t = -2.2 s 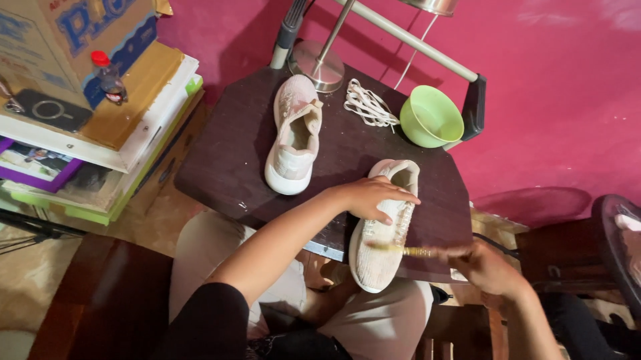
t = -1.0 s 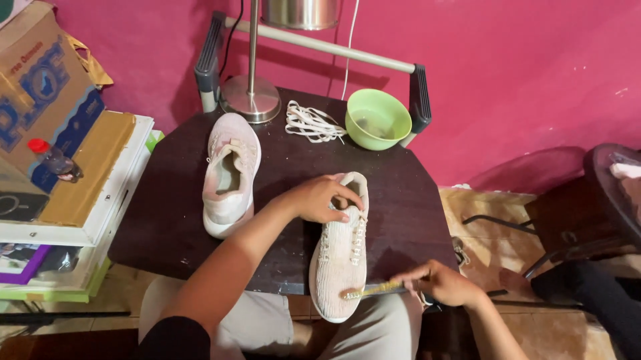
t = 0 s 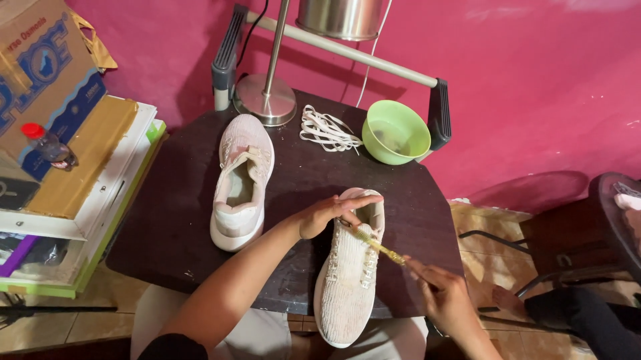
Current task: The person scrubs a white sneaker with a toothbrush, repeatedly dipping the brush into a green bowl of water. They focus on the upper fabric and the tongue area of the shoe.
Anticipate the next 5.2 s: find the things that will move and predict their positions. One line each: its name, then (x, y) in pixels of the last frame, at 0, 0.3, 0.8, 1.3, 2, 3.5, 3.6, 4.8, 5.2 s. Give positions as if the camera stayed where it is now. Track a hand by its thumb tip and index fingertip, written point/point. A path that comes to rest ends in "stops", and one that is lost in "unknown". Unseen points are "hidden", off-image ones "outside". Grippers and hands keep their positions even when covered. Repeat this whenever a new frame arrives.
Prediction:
yellow toothbrush: (387, 253) (402, 263) (382, 318) (377, 291) (395, 308) (389, 292) (388, 314) (423, 293) (464, 320)
white knit sneaker: (350, 268) (350, 267) (348, 265) (354, 265) (359, 263) (355, 264) (354, 262) (358, 259) (359, 250)
left hand: (348, 201)/(379, 195) (346, 200)/(378, 196) (347, 207)/(379, 199) (354, 208)/(382, 203) (364, 238)/(386, 208) (366, 241)/(379, 235) (366, 240)/(379, 235) (368, 237)/(363, 223) (369, 238)/(375, 223)
right hand: (409, 284)/(400, 285) (419, 282)/(410, 273) (414, 316)/(392, 304) (402, 323)/(384, 319) (422, 318)/(403, 311) (410, 310)/(396, 305) (415, 310)/(405, 310) (446, 299)/(434, 298) (461, 304)/(457, 315)

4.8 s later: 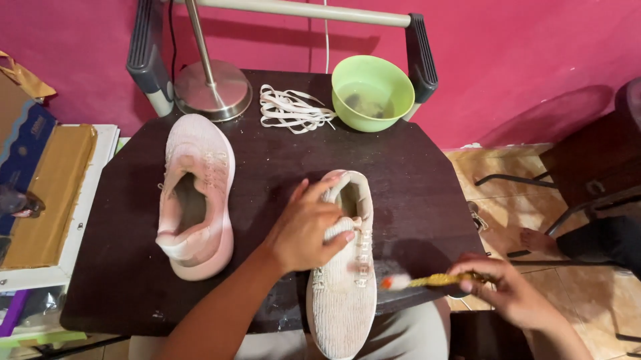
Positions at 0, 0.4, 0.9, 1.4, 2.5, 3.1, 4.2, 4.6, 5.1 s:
yellow toothbrush: (433, 280) (484, 311) (446, 289) (452, 304) (444, 312) (406, 300) (384, 305) (407, 237) (428, 240)
left hand: (350, 235)/(341, 218) (351, 235)/(356, 215) (353, 235)/(356, 212) (352, 229)/(354, 195) (345, 229)/(345, 221) (348, 230)/(359, 207) (337, 225)/(361, 197) (335, 223)/(362, 199) (334, 223)/(360, 194)
right hand: (460, 283)/(446, 283) (477, 292)/(476, 303) (453, 287)/(436, 285) (467, 299)/(450, 297) (452, 293)/(446, 305) (438, 286)/(446, 302) (431, 291)/(411, 290) (446, 269)/(432, 255) (465, 265)/(450, 255)

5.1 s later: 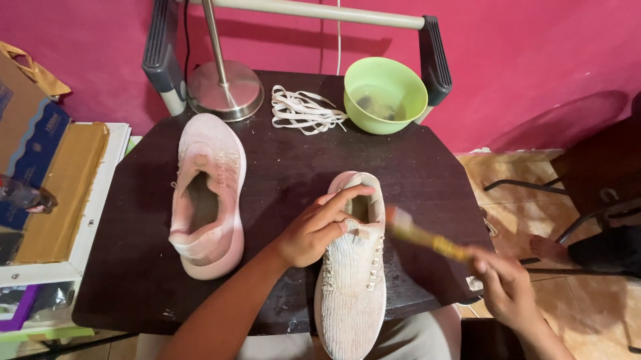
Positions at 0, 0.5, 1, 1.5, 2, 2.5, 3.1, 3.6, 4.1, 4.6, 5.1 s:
yellow toothbrush: (439, 243) (405, 280) (430, 219) (431, 215) (444, 200) (445, 196) (429, 255) (421, 242) (410, 246) (411, 246) (413, 252)
white knit sneaker: (351, 268) (344, 268) (351, 259) (355, 259) (355, 263) (353, 260) (354, 257) (355, 255) (355, 245) (358, 256) (358, 261)
left hand: (346, 223)/(373, 195) (339, 229)/(363, 174) (348, 225)/(360, 170) (346, 224)/(355, 169) (350, 225)/(354, 169) (351, 223)/(353, 168) (347, 236)/(372, 193) (354, 241)/(367, 182) (358, 245)/(375, 211) (369, 257)/(374, 239) (370, 254)/(374, 240)
right hand: (477, 269)/(461, 259) (461, 276)/(446, 270) (467, 245)/(455, 240) (463, 251)/(452, 248) (467, 239)/(457, 238) (469, 230)/(458, 235) (467, 248)/(460, 248) (449, 245)/(444, 241) (439, 249)/(433, 244) (442, 254)/(440, 246) (446, 263)/(451, 254)

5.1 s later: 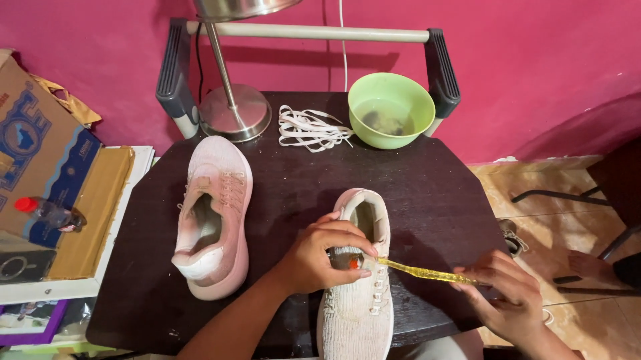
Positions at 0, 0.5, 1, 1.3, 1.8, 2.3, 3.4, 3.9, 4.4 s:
yellow toothbrush: (417, 271) (408, 272) (421, 273) (432, 274) (431, 267) (410, 272) (420, 269) (414, 270) (408, 272)
white knit sneaker: (356, 281) (357, 270) (356, 274) (357, 273) stops
left hand: (369, 274)/(372, 259) (369, 277)/(372, 256) (368, 277)/(372, 259) (369, 276)/(372, 259) (366, 269)/(373, 258) (370, 275)/(374, 256) (357, 273)/(375, 251) (349, 266)/(374, 248) (364, 271)/(374, 251)
right hand: (452, 284)/(458, 273) (448, 284)/(457, 271) (467, 288)/(472, 276) (464, 290)/(467, 274) (464, 277)/(463, 265) (446, 277)/(441, 278) (460, 274)/(454, 275) (458, 271)/(455, 263) (454, 276)/(451, 268)

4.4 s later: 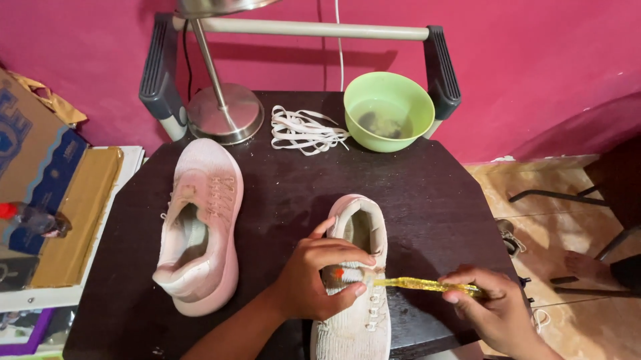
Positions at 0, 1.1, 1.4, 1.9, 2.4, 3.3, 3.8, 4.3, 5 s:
yellow toothbrush: (407, 283) (419, 283) (420, 280) (423, 279) (487, 212) (462, 244) (423, 247) (405, 265) (395, 272)
white knit sneaker: (353, 286) (356, 285) (356, 284) (357, 283) (341, 285) (340, 287) (349, 315) (346, 322) (338, 307)
left hand: (361, 288)/(371, 267) (371, 285)/(373, 269) (371, 283)/(374, 268) (372, 282)/(374, 268) (360, 271)/(363, 254) (357, 282)/(328, 273) (343, 293)/(338, 288) (347, 300)/(340, 293) (332, 297)/(336, 289)
right hand: (455, 289)/(451, 280) (465, 289)/(463, 280) (464, 284)/(462, 276) (465, 279)/(462, 275) (518, 251)/(507, 240) (458, 290)/(456, 259) (461, 278)/(450, 257) (452, 288)/(444, 272) (450, 286)/(428, 269)

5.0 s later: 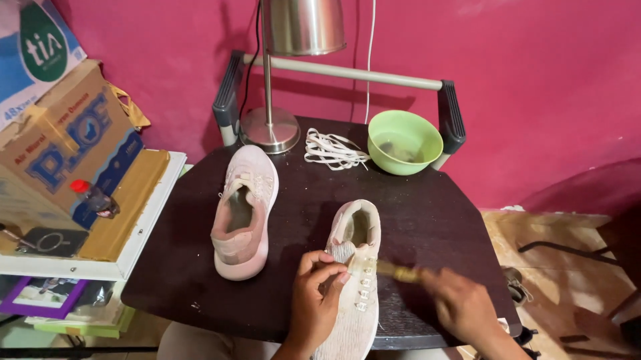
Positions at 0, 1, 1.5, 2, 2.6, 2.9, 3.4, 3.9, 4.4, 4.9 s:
yellow toothbrush: (399, 272) (393, 276) (393, 279) (385, 282) (400, 276) (389, 268) (390, 267) (390, 267) (391, 266) (405, 247)

